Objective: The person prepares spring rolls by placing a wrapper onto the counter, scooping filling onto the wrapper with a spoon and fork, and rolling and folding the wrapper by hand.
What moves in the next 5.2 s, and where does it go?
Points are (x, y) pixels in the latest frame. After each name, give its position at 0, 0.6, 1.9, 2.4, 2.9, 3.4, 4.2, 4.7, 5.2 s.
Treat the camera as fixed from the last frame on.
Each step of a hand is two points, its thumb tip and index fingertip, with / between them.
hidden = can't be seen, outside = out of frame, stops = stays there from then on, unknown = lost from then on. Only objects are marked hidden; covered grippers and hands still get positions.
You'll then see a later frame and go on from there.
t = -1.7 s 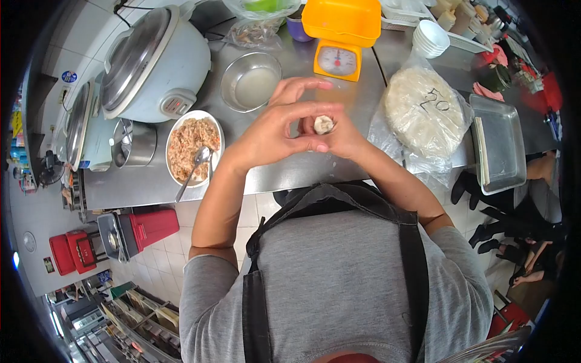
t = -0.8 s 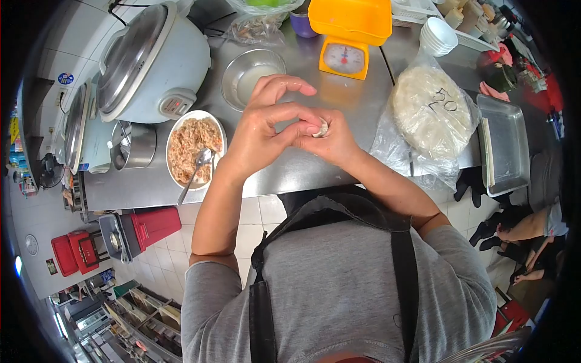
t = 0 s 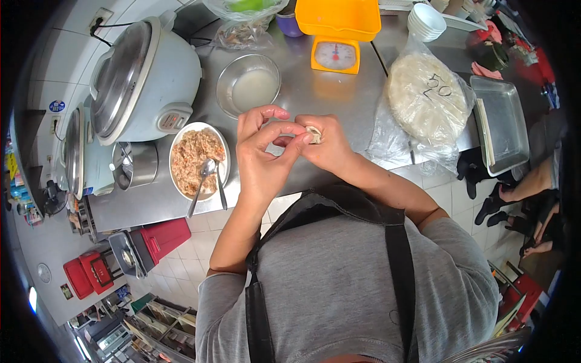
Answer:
rolled spring roll: (313, 135) (315, 134) hidden (491, 131) stops
single round white wrapper: hidden hidden hidden hidden hidden hidden hidden (429, 126) (382, 107)
left hand: (307, 139)/(303, 128) (303, 137)/(307, 130) (489, 116)/(511, 108) (434, 108)/(446, 85) (411, 117)/(422, 93) (426, 134)/(434, 114) (397, 110)/(409, 102) (434, 130)/(439, 107) (338, 124)/(334, 114)
right hand: (287, 141)/(298, 139) (289, 139)/(291, 131) (473, 125)/(466, 102) (489, 130)/(489, 122) (489, 130)/(487, 121) (442, 132)/(443, 116) (422, 119)/(424, 103) (446, 126)/(439, 124) (434, 101)/(424, 76)

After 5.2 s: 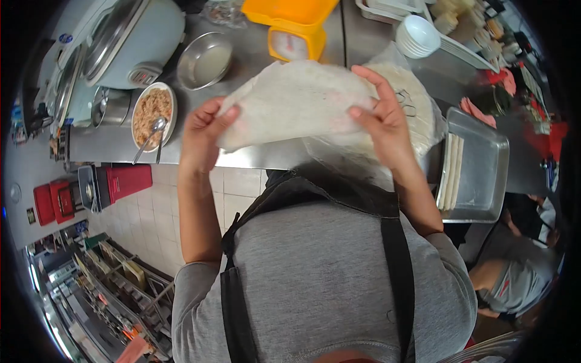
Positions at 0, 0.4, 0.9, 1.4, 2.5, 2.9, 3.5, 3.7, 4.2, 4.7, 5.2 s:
plastic bag of wrappers marked 50: (404, 111) (404, 111) (404, 111) (404, 111) (387, 113) (388, 113) (388, 112) (388, 112) (387, 110) (377, 116) (379, 110)
single round white wrapper: (296, 103) (234, 118) (240, 123) (244, 121) stops
left hand: (234, 109)/(238, 100) (203, 82)/(203, 72) (232, 136)/(223, 109) (218, 143)/(208, 118) (233, 131)/(237, 115) unknown
right hand: (351, 107)/(347, 77) (268, 162)/(263, 131) (243, 130)/(242, 101) (273, 144)/(263, 129) (367, 119)/(369, 117) (360, 147)/(363, 123) (359, 148)/(365, 122) (370, 142)/(369, 119) (363, 137)/(370, 116) (401, 97)/(426, 90) (410, 90)/(432, 84)

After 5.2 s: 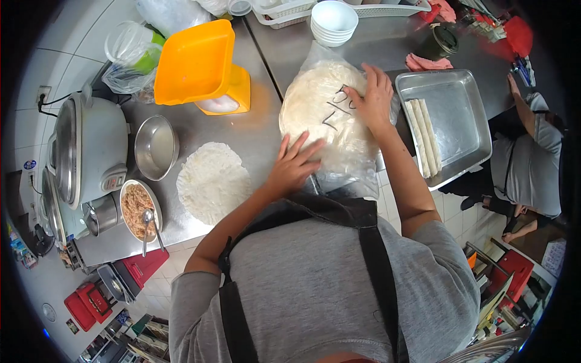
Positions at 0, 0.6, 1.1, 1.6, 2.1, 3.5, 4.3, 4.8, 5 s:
plastic bag of wrappers marked 50: (329, 114) (334, 120) (342, 121) (339, 114) (335, 115) (335, 107) (305, 133) (272, 155) (272, 155)
left hand: (311, 173)/(316, 165) (290, 165)/(285, 146) (321, 131)/(313, 126) (304, 126)/(298, 112) (321, 119)/(313, 91) (202, 237)/(195, 226) (145, 264)/(135, 260) (150, 244)/(147, 240) (141, 258)/(137, 248)
right hand: (347, 84)/(367, 66) (335, 196)/(325, 182) (338, 190)/(325, 176) (350, 162)/(347, 146) (339, 118)/(343, 94) (337, 59)/(350, 54) (295, 139)/(281, 110) (150, 234)/(151, 229) (154, 238)/(154, 232)

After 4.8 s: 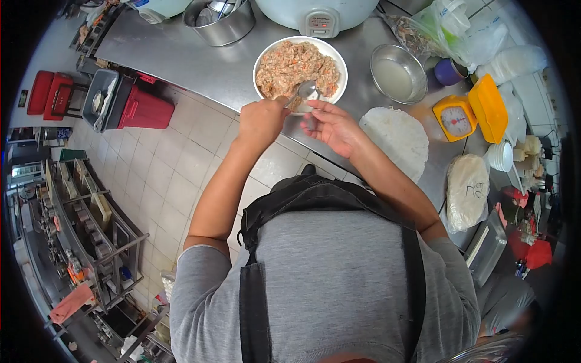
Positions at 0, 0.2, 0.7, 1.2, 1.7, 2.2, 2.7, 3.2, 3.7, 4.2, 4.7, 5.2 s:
metal spoon: (295, 96) (282, 94) (275, 92) (288, 96) (274, 88) (267, 79) (277, 98) (281, 83) (276, 103) (324, 78) (480, 84) (486, 88)
metal fork: (315, 106) (328, 111) (333, 111) (330, 111) (345, 106) (359, 114) (349, 123) (343, 128) (333, 128) (383, 124) (440, 193) (461, 200)
scoop of minced filling: hidden hidden hidden hidden hidden (294, 103) (296, 105) (297, 103) (300, 105) (359, 78) (499, 99) (496, 115)
left hand: (283, 112)/(282, 105) (256, 109)/(269, 96) (250, 109)/(265, 94) (260, 109)/(278, 99) (246, 104)/(263, 92) (243, 99)/(257, 88) (248, 108)/(265, 99) (255, 96)/(268, 89) (257, 106)/(264, 104) (309, 75)/(313, 76) (481, 82)/(477, 76) (487, 88)/(488, 85)
right hand: (313, 108)/(306, 103) (328, 120)/(321, 113) (342, 133)/(336, 116) (341, 118)/(333, 116) (365, 124)/(357, 117) (373, 131)/(371, 123) (370, 139)/(367, 132) (362, 143)/(360, 136) (354, 141)/(352, 135) (401, 150)/(399, 142) (438, 214)/(441, 208) (457, 222)/(460, 217)

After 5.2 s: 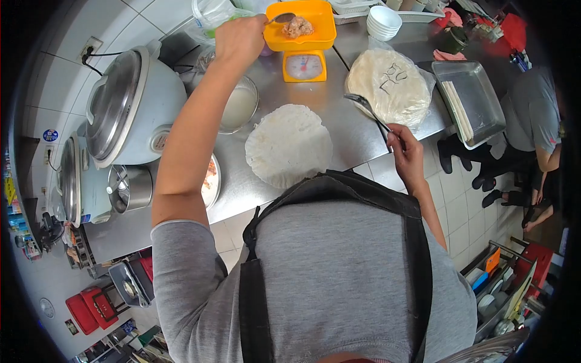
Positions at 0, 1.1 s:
metal spoon: (273, 20) (248, 34)
metal fork: (373, 113) (349, 107)
left hand: (262, 28)/(264, 22) (245, 40)/(245, 34)
right hand: (388, 135)/(387, 127) (368, 123)/(365, 116)

